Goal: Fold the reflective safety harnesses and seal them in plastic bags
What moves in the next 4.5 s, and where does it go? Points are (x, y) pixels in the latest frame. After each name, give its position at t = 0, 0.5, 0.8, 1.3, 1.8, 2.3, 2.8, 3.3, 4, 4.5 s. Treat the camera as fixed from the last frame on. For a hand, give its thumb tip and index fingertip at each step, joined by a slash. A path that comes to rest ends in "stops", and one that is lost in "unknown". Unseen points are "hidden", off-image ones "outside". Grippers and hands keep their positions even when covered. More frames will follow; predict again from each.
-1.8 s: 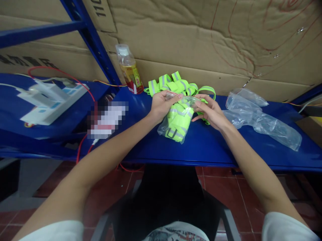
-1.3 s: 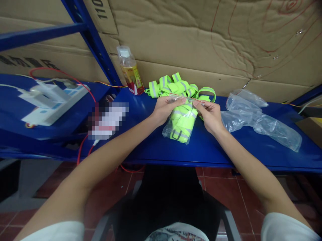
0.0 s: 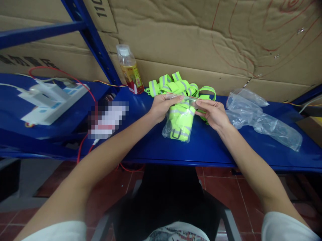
neon harness packed in clear bag: (180, 120) (181, 121) (182, 122) (183, 125) (185, 125) (187, 123) (188, 125) (187, 128) (188, 130) (190, 136)
left hand: (186, 98)/(183, 98) (188, 99)/(184, 99) (189, 100)/(185, 100) (192, 103)/(188, 102) (190, 102)/(188, 102) (185, 96)/(183, 99) (190, 101)/(187, 102) (191, 105)/(188, 105) (189, 107)/(187, 108) (189, 116)/(185, 115)
right hand: (195, 101)/(197, 101) (193, 102)/(194, 103) (192, 102)/(193, 103) (190, 105)/(192, 105) (192, 104)/(194, 105) (194, 104)/(197, 104) (192, 107)/(195, 105) (191, 108)/(193, 106) (191, 106)/(192, 106) (188, 111)/(190, 102)

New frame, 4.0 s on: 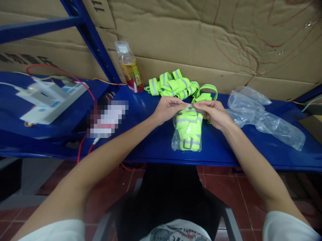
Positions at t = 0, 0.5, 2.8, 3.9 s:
neon harness packed in clear bag: (189, 129) (191, 135) (223, 100) hidden
neon reflective safety harness: (206, 96) (206, 96) (206, 96) (200, 102)
left hand: (190, 106)/(188, 107) (191, 115)/(186, 114) (187, 115)/(186, 119) (191, 117)/(187, 96)
right hand: (192, 105)/(193, 105) (189, 110)/(191, 101) (229, 99)/(230, 98) (206, 94)/(204, 90)

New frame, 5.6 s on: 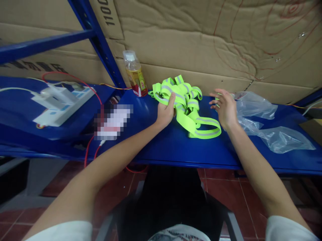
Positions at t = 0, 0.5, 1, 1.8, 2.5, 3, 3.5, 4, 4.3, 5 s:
neon reflective safety harness: (191, 117) (192, 123) (196, 113) (198, 135) (192, 136) (192, 137) (191, 134) (190, 130) (184, 128) (187, 132)
left hand: (175, 92)/(178, 98) (187, 103)/(184, 104) unknown
right hand: (219, 91)/(214, 91) (187, 125)/(188, 104) (216, 95)/(209, 94) (204, 99)/(198, 106) (189, 122)/(192, 100) (191, 118)/(196, 103) (225, 89)/(221, 98) (237, 86)/(234, 96) (223, 91)/(228, 96) unknown

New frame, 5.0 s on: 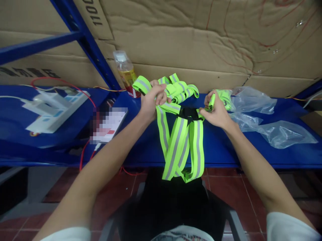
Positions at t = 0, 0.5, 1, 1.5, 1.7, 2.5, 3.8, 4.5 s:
neon reflective safety harness: (183, 133) (180, 143) (180, 142) (180, 144) (180, 142) (181, 141) (184, 138) (185, 138)
left hand: (170, 82)/(157, 95) (192, 133)/(189, 110) (185, 133)/(188, 117) (186, 127)/(185, 123) (192, 118)/(184, 120) (177, 120)/(176, 117) (177, 115)/(181, 109) (178, 120)/(181, 107)

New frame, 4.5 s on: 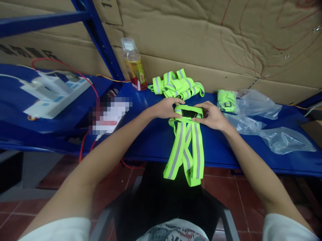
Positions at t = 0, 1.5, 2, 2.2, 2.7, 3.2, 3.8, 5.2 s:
neon reflective safety harness: (187, 136) (188, 128) (192, 121) (192, 122) (191, 121) (193, 122) (194, 124) (191, 118)
left hand: (182, 118)/(185, 105) (179, 117)/(187, 112) (181, 113)/(184, 108) (177, 114)/(183, 113) (179, 114)/(184, 111) (181, 117)/(187, 114) (186, 120)/(194, 102) (185, 121)/(192, 109)
right hand: (191, 120)/(193, 108) (193, 121)/(196, 112) (192, 118)/(195, 109) (193, 115)/(193, 110) (199, 125)/(194, 107) (195, 125)/(192, 109) (194, 122)/(194, 117) (193, 123)/(197, 109)

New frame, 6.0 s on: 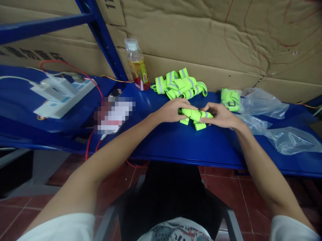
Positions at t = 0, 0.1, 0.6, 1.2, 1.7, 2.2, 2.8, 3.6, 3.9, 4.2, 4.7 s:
neon reflective safety harness: (196, 116) (195, 117) (194, 116) (195, 113) (192, 116) (180, 129) (170, 141) (197, 108) (202, 103) (204, 110) (207, 111)
clear plastic bag: (254, 124) (254, 124) (254, 124) (254, 124) (254, 124) (254, 124) (255, 128) (198, 80) (188, 76) (199, 71) (207, 68)
left hand: (187, 116)/(198, 110) (185, 115)/(198, 112) (189, 121)/(196, 104) (189, 117)/(195, 109) (192, 123)/(191, 110) (215, 106)/(219, 100) (228, 124)/(232, 124) (185, 94)/(187, 89) (189, 94)/(187, 88) (195, 98)/(201, 87) (196, 104)/(210, 94)
right hand: (200, 122)/(204, 115) (202, 121)/(203, 116) (197, 126)/(196, 114) (192, 124)/(198, 107) (187, 125)/(189, 110) (182, 133)/(179, 122) (176, 143)/(169, 133) (193, 114)/(195, 99) (196, 108)/(201, 100) (197, 105)/(206, 92) (201, 102)/(204, 100)

